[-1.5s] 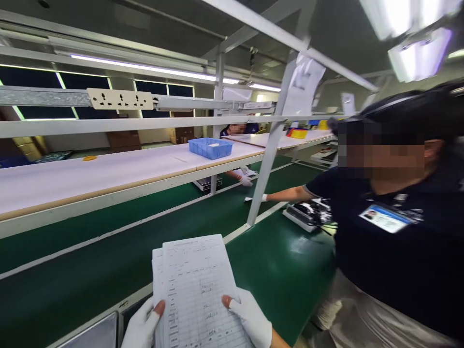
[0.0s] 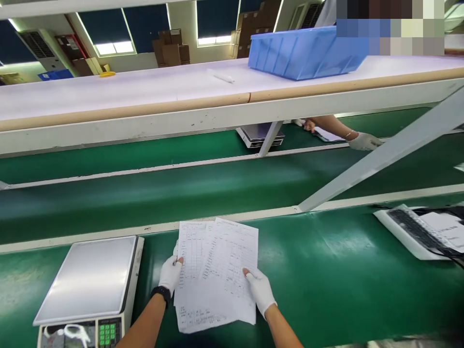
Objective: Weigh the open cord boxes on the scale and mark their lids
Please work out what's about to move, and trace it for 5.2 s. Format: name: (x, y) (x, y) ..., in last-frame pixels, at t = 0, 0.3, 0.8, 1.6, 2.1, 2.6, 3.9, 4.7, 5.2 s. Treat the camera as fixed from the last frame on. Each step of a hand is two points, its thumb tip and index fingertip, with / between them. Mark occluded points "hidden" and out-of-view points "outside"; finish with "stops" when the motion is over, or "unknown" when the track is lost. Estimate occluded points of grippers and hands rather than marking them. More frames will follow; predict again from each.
white printed form sheet: (193, 263) (184, 262) (144, 277) (170, 266) stops
creased multi-page handwritten form: (212, 314) (205, 283) (205, 283) (205, 283) (205, 283) (205, 283) (205, 283) (213, 271) (226, 255)
white form sheet with table: (231, 271) (255, 276) (261, 282) (267, 284) (276, 291) (231, 282) (164, 286) (149, 293) (179, 287)
white lightly filled form sheet: hidden (231, 248) (229, 254) (235, 253) (243, 256) outside (271, 291) stops
left hand: (181, 258)/(182, 262) (161, 263)/(157, 259) (123, 277)/(121, 278) (189, 283)/(189, 268) (203, 281)/(202, 268) (210, 273)/(210, 273) (144, 266)/(146, 269) (130, 274)/(132, 276) (165, 262)/(166, 267)
right hand: (243, 269)/(241, 265) (268, 277)/(268, 273) (274, 284)/(273, 280) (281, 287)/(279, 283) (291, 296)/(289, 291) (249, 285)/(243, 280) (228, 317)/(222, 305) (250, 256)/(249, 261) (244, 213)/(246, 218)

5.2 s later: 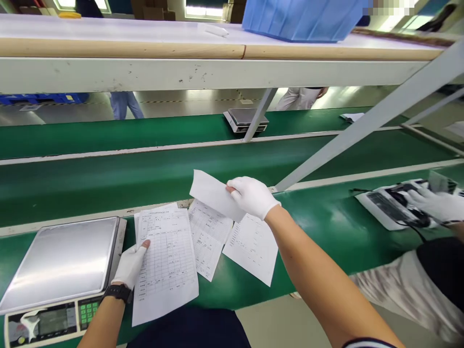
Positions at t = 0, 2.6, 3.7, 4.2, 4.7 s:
creased multi-page handwritten form: (212, 224) (198, 227) (203, 244) (226, 273) (223, 253)
white form sheet with table: (165, 263) (237, 261) (255, 256) (238, 223) hidden
right hand: (229, 189)/(231, 194) (256, 256)/(250, 250) (277, 247)/(273, 248) (260, 219)/(251, 215) (264, 238)/(238, 230)

